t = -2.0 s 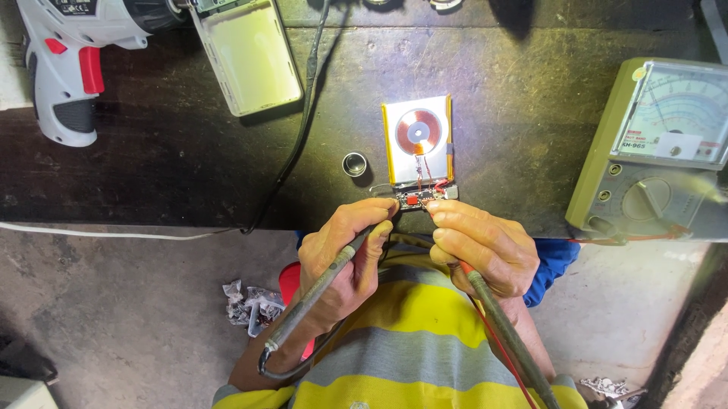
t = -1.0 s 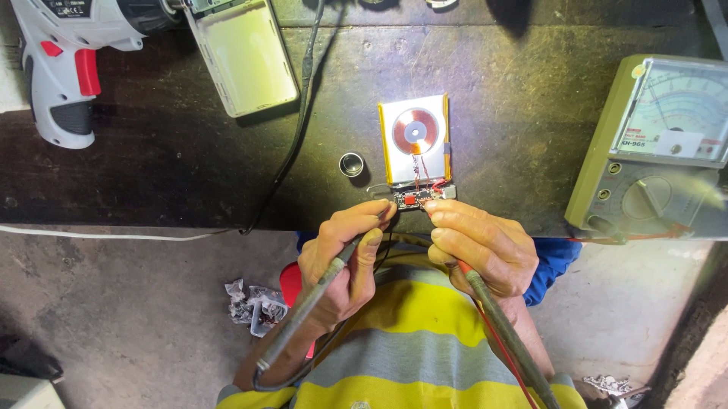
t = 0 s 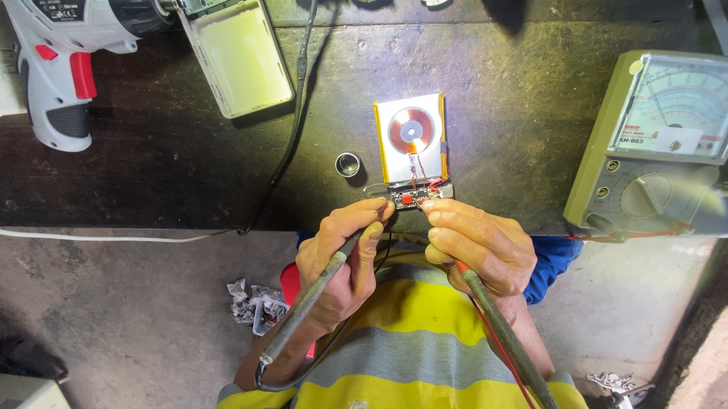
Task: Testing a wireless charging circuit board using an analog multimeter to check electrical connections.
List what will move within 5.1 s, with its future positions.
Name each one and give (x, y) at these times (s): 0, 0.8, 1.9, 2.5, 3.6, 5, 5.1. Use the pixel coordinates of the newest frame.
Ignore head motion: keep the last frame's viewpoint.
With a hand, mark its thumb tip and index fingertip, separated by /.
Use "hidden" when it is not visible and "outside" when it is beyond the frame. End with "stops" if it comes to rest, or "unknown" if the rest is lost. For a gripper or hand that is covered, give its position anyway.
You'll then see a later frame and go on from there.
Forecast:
black multimeter probe with grey sleeve: (315, 290) (312, 289) (326, 300) (327, 299) (326, 299) (368, 319) (367, 319)
left hand: (375, 228)/(375, 216) (375, 229)/(376, 215) (382, 236)/(383, 220) (382, 236)/(383, 221) (379, 236)/(382, 220) (412, 256)/(414, 238) (411, 255)/(414, 237)

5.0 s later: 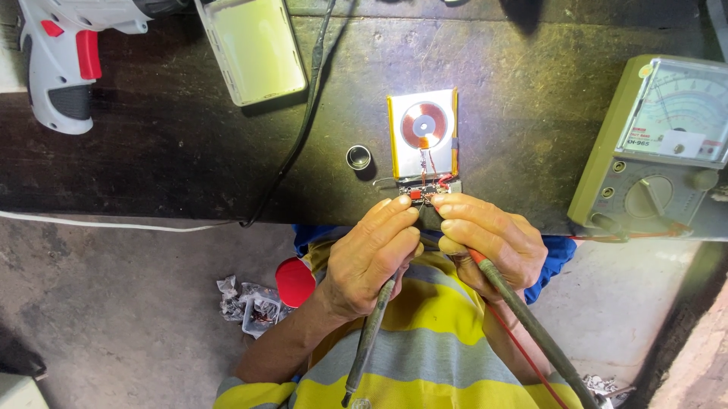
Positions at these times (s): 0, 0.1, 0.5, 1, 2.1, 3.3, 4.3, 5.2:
red multimeter probe with grey sleeve: (502, 286) (501, 286) (501, 286) (502, 289) (576, 274) (528, 283) stops
right hand: (439, 240)/(441, 230) (439, 240)/(441, 231) (439, 241)/(440, 229) (436, 240)/(439, 229) (502, 236)/(499, 222) (460, 241)/(468, 220) stops

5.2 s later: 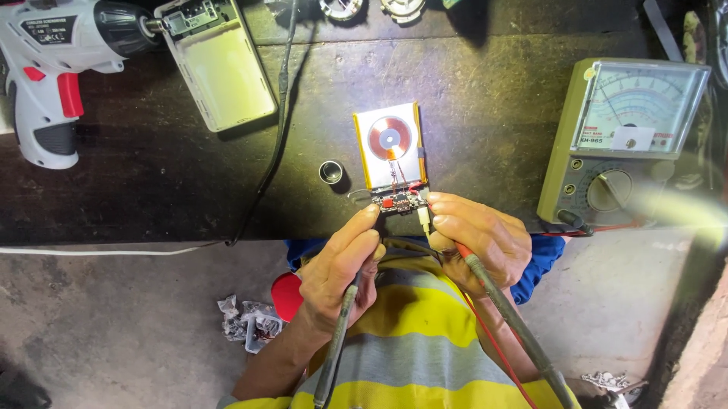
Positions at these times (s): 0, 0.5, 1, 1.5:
black multimeter probe with grey sleeve: (342, 319) (335, 309) (331, 302) (335, 295)
left hand: (381, 252)/(382, 236) (372, 241)/(370, 227) (374, 236)/(371, 221) (375, 235)/(376, 222)
right hand: (421, 246)/(431, 226) (423, 243)/(433, 225) (423, 242)/(432, 226) (441, 228)/(442, 214)

